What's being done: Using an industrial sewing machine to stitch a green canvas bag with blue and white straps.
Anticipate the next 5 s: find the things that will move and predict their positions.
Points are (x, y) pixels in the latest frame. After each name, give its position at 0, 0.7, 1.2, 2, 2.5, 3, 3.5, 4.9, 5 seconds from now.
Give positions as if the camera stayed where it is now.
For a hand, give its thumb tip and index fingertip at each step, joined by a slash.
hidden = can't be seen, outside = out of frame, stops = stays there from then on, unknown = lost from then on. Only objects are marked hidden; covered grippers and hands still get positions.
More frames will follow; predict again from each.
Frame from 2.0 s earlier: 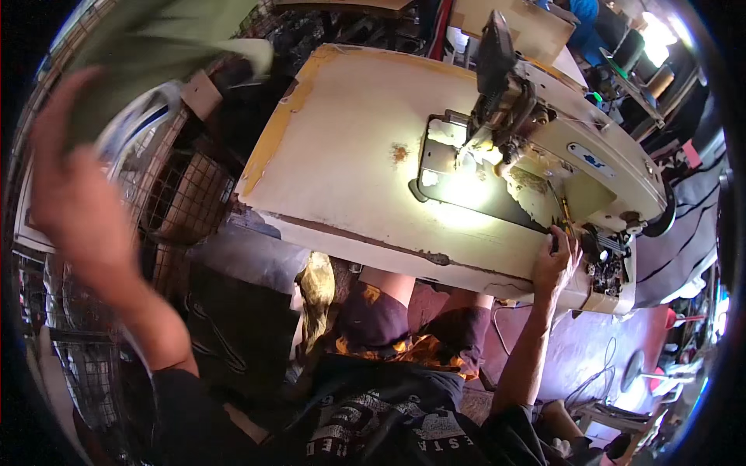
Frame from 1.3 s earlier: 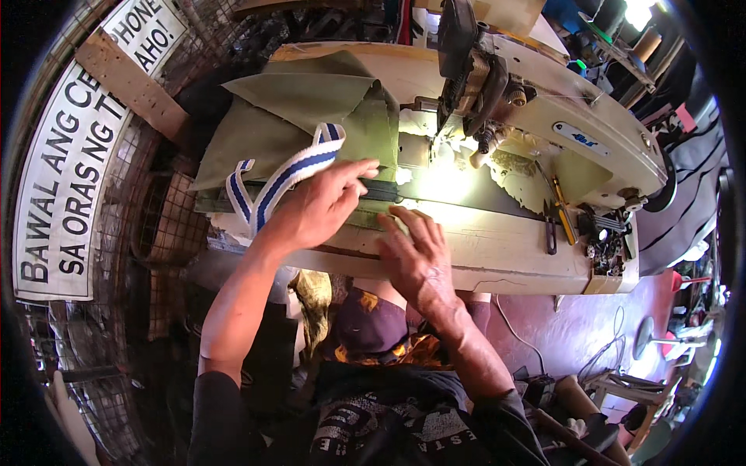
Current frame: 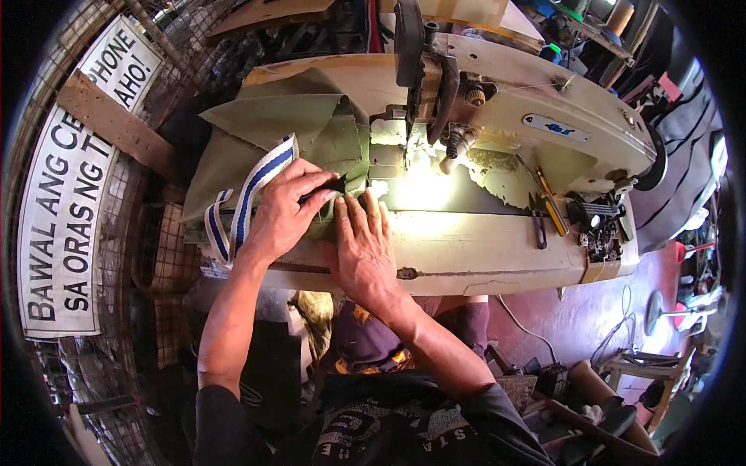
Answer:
green canvas bag with blue and white strap: (283, 151) (282, 166) (280, 164) (285, 176) stops
dark purple thread snips: (539, 224) (539, 224) (539, 224) (382, 209) (385, 211) (530, 235) stops
small green fabric strip: hidden hidden hidden hidden hidden (634, 227) (619, 226) (404, 221) (404, 223)
left hand: (330, 192)/(334, 175) (335, 237)/(336, 219) (366, 203)/(364, 197) (350, 195)/(343, 198) (349, 193)/(345, 195) (419, 329)/(419, 321) (405, 330)/(423, 302) (394, 236)/(395, 216) (393, 236)/(394, 216)
right hand: (329, 243)/(346, 199) (377, 193)/(373, 186) (393, 211)/(389, 207) (392, 225)/(400, 207) (389, 222)/(398, 215) (561, 244)/(573, 233) (621, 234)/(622, 234) (411, 257)/(413, 236) (422, 249)/(420, 229)

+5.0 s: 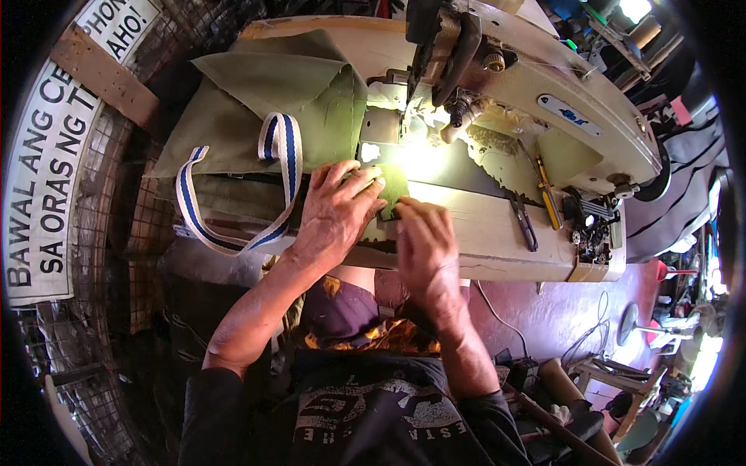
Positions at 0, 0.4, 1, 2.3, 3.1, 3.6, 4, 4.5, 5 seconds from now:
small green fabric strip: (393, 191) (393, 187) (397, 169) (397, 168) (396, 176) stops
left hand: (379, 205)/(381, 184) (380, 202)/(384, 175) (389, 188)/(396, 164) (388, 188)/(396, 163) (384, 192)/(399, 167) (392, 197)/(400, 168) (390, 199)/(400, 169) (391, 195)/(399, 170) (392, 201)/(400, 171)
right hand: (409, 223)/(409, 201) (421, 206)/(413, 180) (420, 208)/(412, 172) (411, 222)/(408, 171) (408, 246)/(411, 186) (407, 246)/(409, 186) stops

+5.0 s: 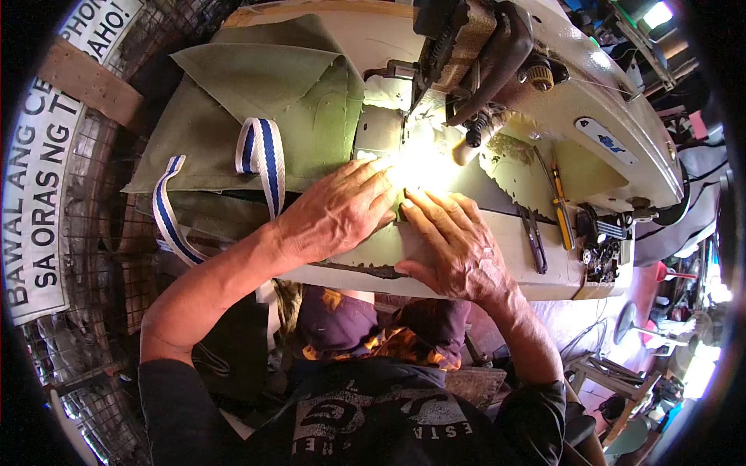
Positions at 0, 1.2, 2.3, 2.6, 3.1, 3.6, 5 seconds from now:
small green fabric strip: (400, 198) (401, 193) (389, 180) (379, 186) (403, 202) stops
left hand: (391, 217)/(402, 183) (388, 210)/(396, 186) (377, 184)/(391, 171) (369, 182)/(373, 174) (393, 220)/(387, 212) (401, 171)/(392, 165) (408, 167)/(401, 158)
right hand: (401, 267)/(410, 203) (416, 201)/(405, 178) (405, 201)/(402, 175) (406, 180)/(405, 174) (414, 189)/(416, 182) (412, 181)/(426, 162) (420, 176)/(425, 169)

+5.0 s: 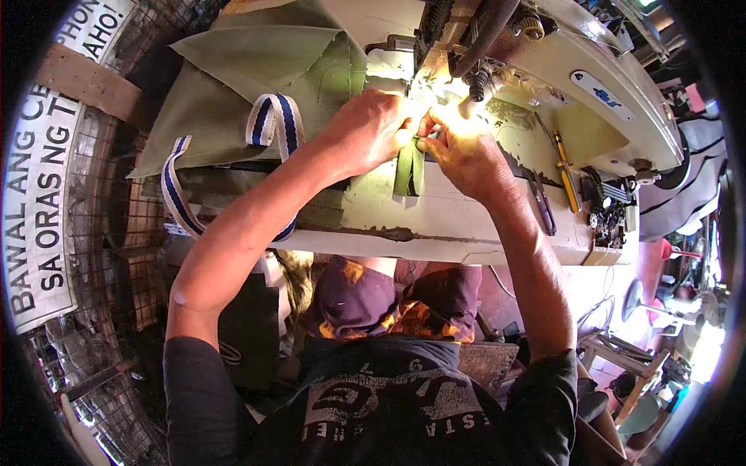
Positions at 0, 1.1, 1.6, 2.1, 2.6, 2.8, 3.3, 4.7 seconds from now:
small green fabric strip: (409, 165) (406, 166) (405, 169) (391, 164) (392, 161) (403, 155) (401, 143) (405, 116)
left hand: (414, 133)/(406, 125) (405, 137)/(404, 128) (412, 146)/(428, 133) (379, 158)/(406, 143) (378, 158)/(401, 150) (386, 167)/(411, 148) (387, 154)/(401, 136) (386, 136)/(405, 118)
right hand: (426, 143)/(430, 136) (430, 143)/(424, 137) (442, 164)/(423, 149) (433, 181)/(422, 156) (437, 184)/(423, 158) (438, 190)/(420, 160) (388, 198)/(407, 142) (381, 180)/(413, 123)

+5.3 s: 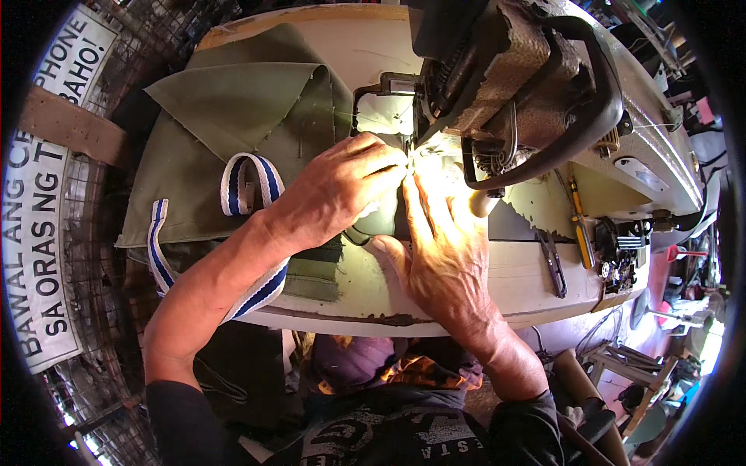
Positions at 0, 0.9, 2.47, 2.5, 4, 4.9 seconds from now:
left hand: (382, 196)/(405, 171) (381, 198)/(407, 181) (379, 200)/(410, 180) (380, 201)/(410, 181) (382, 192)/(409, 176) (387, 177)/(404, 163)
right hand: (380, 246)/(417, 183) (453, 178)/(443, 158) (452, 179)/(452, 158) (450, 180)/(451, 159) (432, 217)/(420, 185) (478, 241)/(476, 205)

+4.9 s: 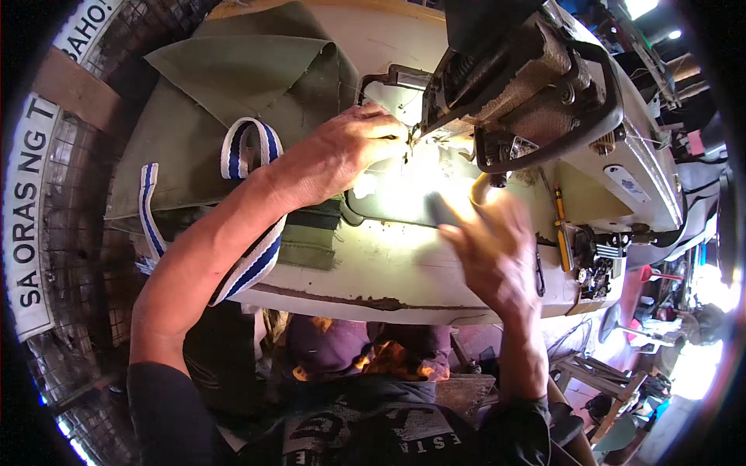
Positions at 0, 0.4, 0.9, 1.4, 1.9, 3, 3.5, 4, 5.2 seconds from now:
small green fabric strip: (406, 151) (405, 148) (404, 148) (389, 179) (392, 177) (398, 166) (397, 164) stops
left hand: (385, 163)/(403, 152) (381, 155)/(402, 149) (380, 155)/(405, 148) (372, 182)/(396, 164) (349, 194)/(396, 183) (354, 197)/(385, 186) (377, 196)/(388, 180) (375, 201)/(382, 187) (374, 195)/(387, 183)
right hand: (466, 234)/(468, 199) (697, 169)/(696, 152) (683, 167)/(685, 162) (437, 229)/(435, 199) (419, 229)/(411, 197) (418, 226)/(406, 194) (415, 204)/(412, 188) (415, 197)/(414, 186) (418, 208)/(413, 194)

